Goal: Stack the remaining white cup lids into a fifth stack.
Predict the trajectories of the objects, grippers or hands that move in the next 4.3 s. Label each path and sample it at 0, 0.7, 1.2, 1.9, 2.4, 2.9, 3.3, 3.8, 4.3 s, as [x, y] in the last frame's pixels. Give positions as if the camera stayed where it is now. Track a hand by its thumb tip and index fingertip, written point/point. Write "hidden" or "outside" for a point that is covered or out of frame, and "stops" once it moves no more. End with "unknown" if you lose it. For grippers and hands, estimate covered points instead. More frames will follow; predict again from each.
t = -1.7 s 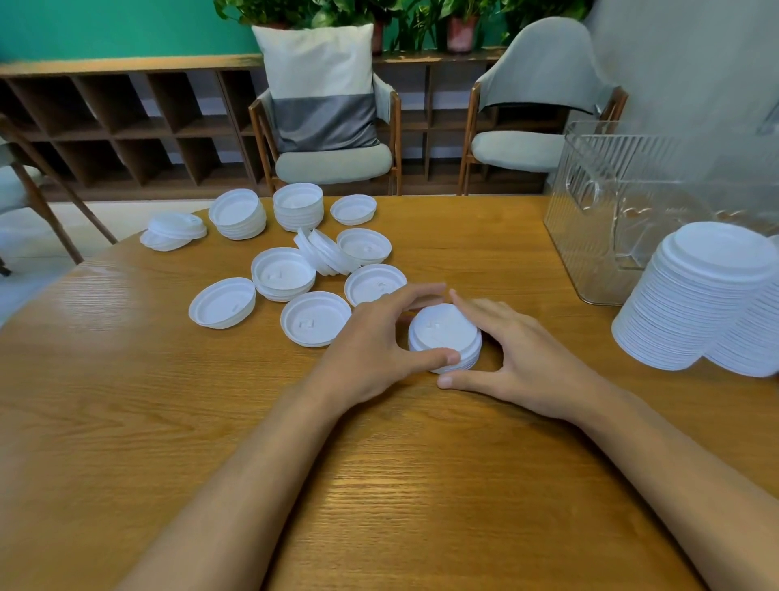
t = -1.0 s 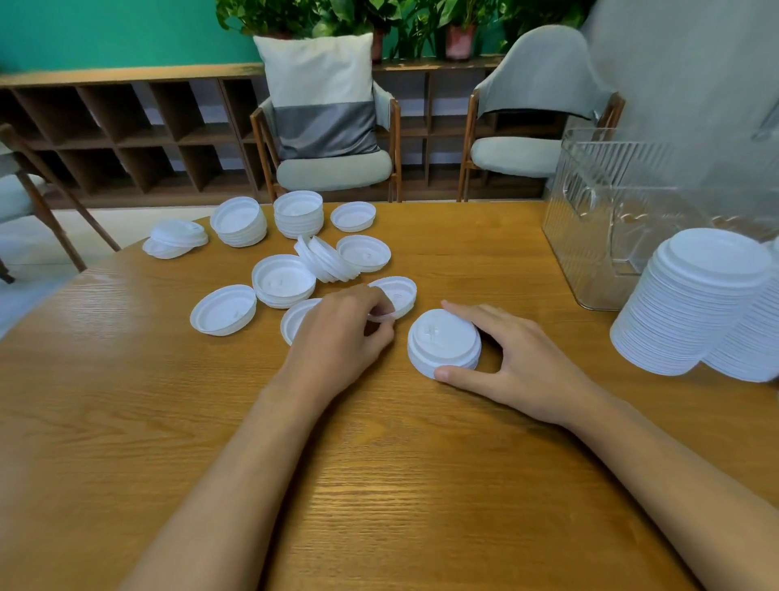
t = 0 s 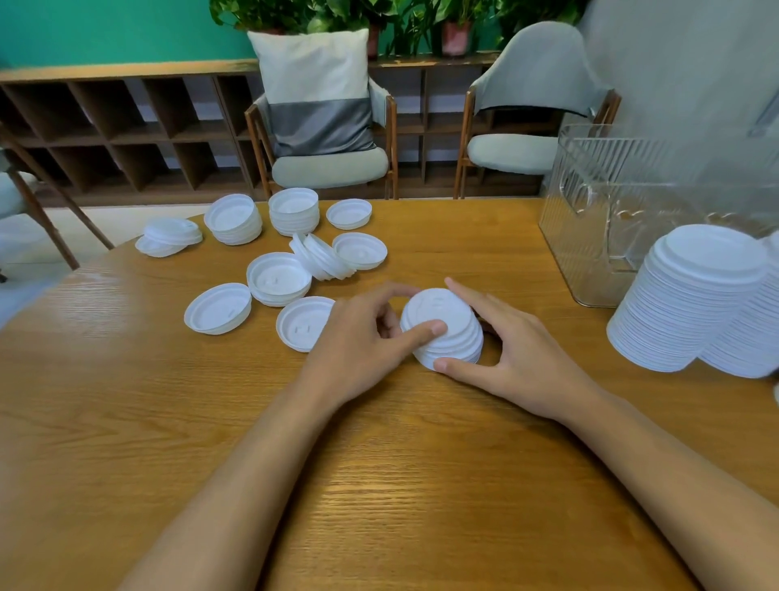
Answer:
white cup lid: [437, 316] [438, 324] [438, 330] [396, 327] [396, 327] [396, 327] hidden hidden hidden
white cup lid: [307, 323] [307, 323] [307, 323] [307, 323] [291, 322] [305, 299] [356, 317] [358, 319] [362, 323]
short stack of white cup lids: [447, 341] [442, 343] [440, 343] [435, 341] [384, 329] [383, 332] [382, 338] [376, 340] [374, 341]
left hand: [439, 323]/[425, 298] [450, 349]/[432, 297] [466, 357]/[425, 319] [422, 303]/[412, 297] [333, 342]/[322, 321] [314, 293]/[313, 266] [353, 306]/[355, 289] [363, 344]/[357, 273] [381, 346]/[360, 271]
right hand: [438, 365]/[448, 275] [435, 381]/[447, 277] [436, 385]/[443, 287] [426, 375]/[439, 290] [373, 360]/[383, 287] [372, 357]/[381, 288] [369, 360]/[373, 278] [369, 370]/[379, 269] [368, 375]/[377, 283]

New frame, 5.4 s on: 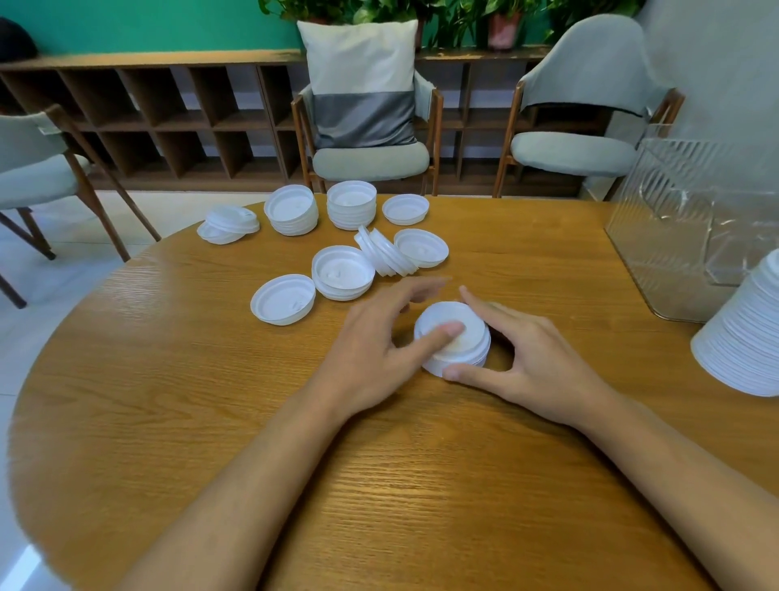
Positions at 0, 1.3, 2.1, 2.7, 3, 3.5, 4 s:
white cup lid: [369, 252] [419, 303] [448, 327] stops
white cup lid: [342, 268] [342, 268] [342, 268] [342, 268] [347, 272] [364, 283] [401, 296]
left hand: [457, 327]/[445, 286] [388, 288]/[403, 263] [467, 351]/[443, 283] [456, 338]/[436, 287] [356, 304]/[359, 283] [371, 308]/[369, 291] [384, 275]/[393, 252]

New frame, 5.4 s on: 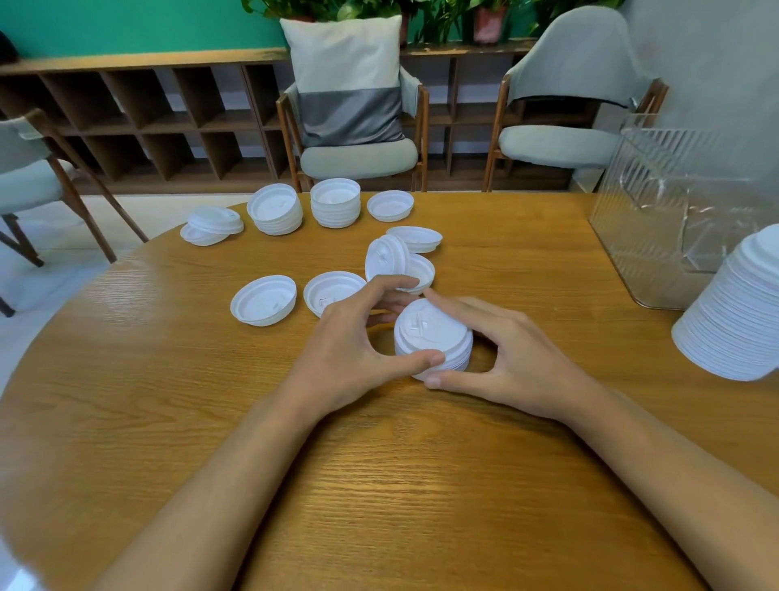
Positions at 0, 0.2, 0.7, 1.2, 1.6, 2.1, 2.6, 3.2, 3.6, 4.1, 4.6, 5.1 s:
white cup lid: [335, 294] [335, 294] [339, 295] [364, 292] [387, 312] [412, 325] [426, 327] [429, 327] [429, 327] [429, 327] [429, 327] hidden
white cup lid: [264, 300] [264, 300] [264, 300] [264, 300] [264, 300] [264, 300] [264, 300] [264, 300] [282, 298] [332, 280] [396, 296] [425, 322]
left hand: [441, 360]/[420, 283] [440, 362]/[421, 288] [353, 318]/[354, 299] [339, 270]/[363, 260] [366, 273]/[369, 268] [433, 333]/[408, 303] [445, 358]/[422, 289] [332, 301]/[322, 278] [312, 313]/[321, 277] [338, 276]/[341, 261] [371, 276]/[383, 254] [399, 303]/[408, 297]
right hand: [430, 381]/[425, 290] [429, 380]/[424, 291] [429, 375]/[423, 289] [429, 374]/[425, 292] [427, 373]/[426, 272] [424, 377]/[416, 296] [426, 385]/[424, 284] [427, 386]/[426, 288] [426, 385]/[425, 287] [424, 383]/[425, 287] [423, 375]/[425, 276] [424, 375]/[422, 286]

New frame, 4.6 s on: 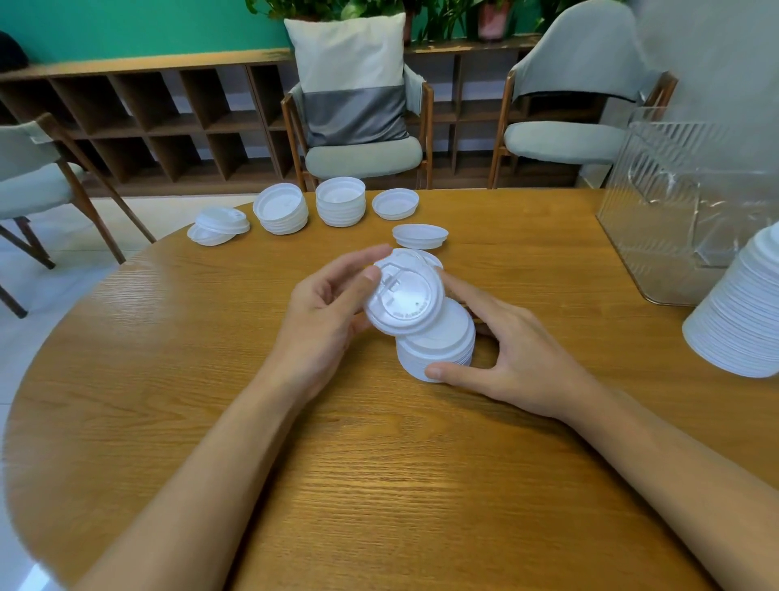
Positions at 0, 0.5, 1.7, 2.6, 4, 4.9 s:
white cup lid: [403, 292] [432, 319] [446, 320] hidden hidden hidden
small bunch of nested white lids: [397, 270] [397, 270] [397, 279] [456, 308] [460, 313] [463, 318]
short stack of white cup lids: [436, 345] [436, 344] [446, 336] [469, 338] [462, 338] [462, 337]
left hand: [377, 273]/[389, 252] [406, 300]/[414, 294] [406, 300]/[384, 260] [446, 342]/[454, 272] [460, 336]/[441, 255] [454, 311]/[445, 261]
right hand: [430, 372]/[431, 274] [431, 372]/[428, 283] [441, 371]/[442, 284] [454, 360]/[463, 261] [456, 366]/[461, 274] [459, 373]/[459, 282]

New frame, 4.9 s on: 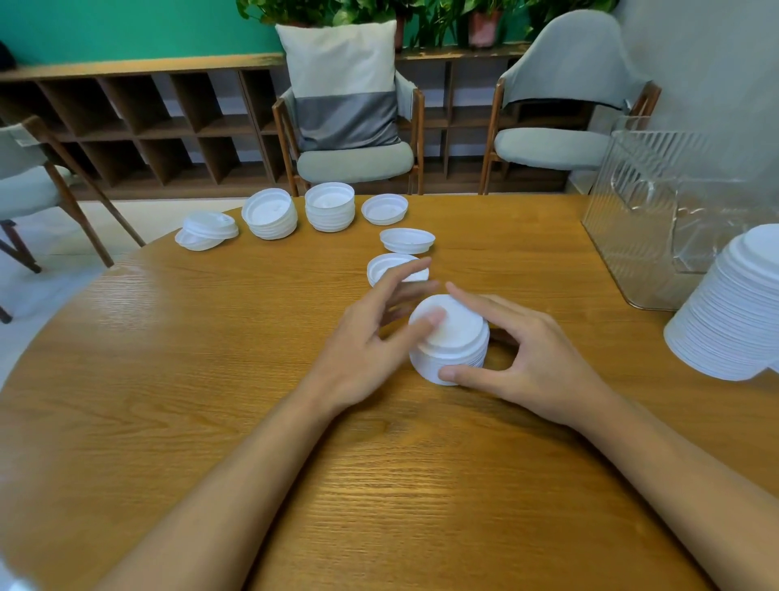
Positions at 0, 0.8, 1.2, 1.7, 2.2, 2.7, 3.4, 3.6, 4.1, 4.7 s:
white cup lid: [397, 268] [383, 275] [402, 264] [442, 301] [456, 312] [452, 315] [461, 315] [461, 315] [461, 315] hidden
white cup lid: hidden [371, 281] [371, 281] [371, 281] [371, 281] [371, 281] [379, 284] [389, 271] [427, 301] [444, 307]
left hand: [439, 316]/[431, 267] [378, 304]/[383, 288] [381, 270]/[382, 249] [405, 285]/[417, 274] [461, 340]/[443, 282] [452, 345]/[445, 284] [387, 301]/[375, 295] [373, 258]/[380, 268] [398, 272]/[399, 321] [446, 338]/[434, 277]
right hand: [445, 379]/[445, 288] [449, 367]/[455, 278] [448, 360]/[455, 280] [445, 365]/[456, 263] [447, 365]/[452, 275] [448, 371]/[448, 283] [447, 368]/[451, 283] [448, 361]/[450, 282] [445, 360]/[456, 262] [445, 362]/[450, 273]

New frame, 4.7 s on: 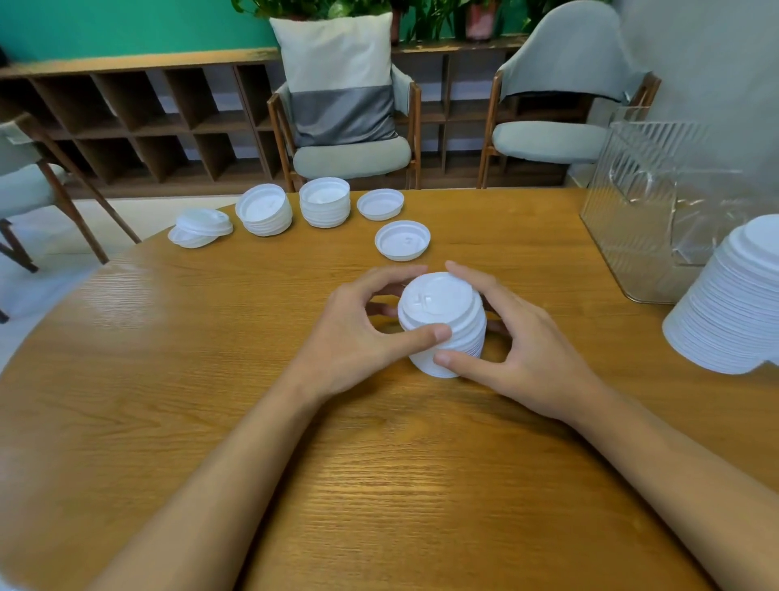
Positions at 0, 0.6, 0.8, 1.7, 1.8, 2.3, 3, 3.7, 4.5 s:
white cup lid: [438, 302] [443, 311] [461, 292] [461, 292] [461, 292] [461, 292] hidden hidden hidden
white cup lid: [403, 240] [403, 240] [403, 240] [393, 247] [394, 251] [426, 268] [447, 292] [450, 298] [470, 282]
short stack of white cup lids: [446, 334] [444, 333] [450, 323] [460, 311] [460, 311] [462, 315] [451, 324] [450, 324] [469, 304]
left hand: [441, 334]/[429, 272] [455, 344]/[438, 286] [409, 283]/[420, 272] [395, 278]/[382, 277] [388, 280]/[379, 270] [399, 279]/[397, 238] [441, 322]/[434, 253] [471, 320]/[438, 274] [416, 271]/[403, 246]
right hand: [440, 358]/[446, 268] [442, 367]/[441, 282] [444, 358]/[449, 275] [448, 340]/[461, 261] [448, 341]/[460, 262] [449, 330]/[465, 253] [445, 344]/[457, 259] [444, 354]/[450, 269] [458, 328]/[470, 256]

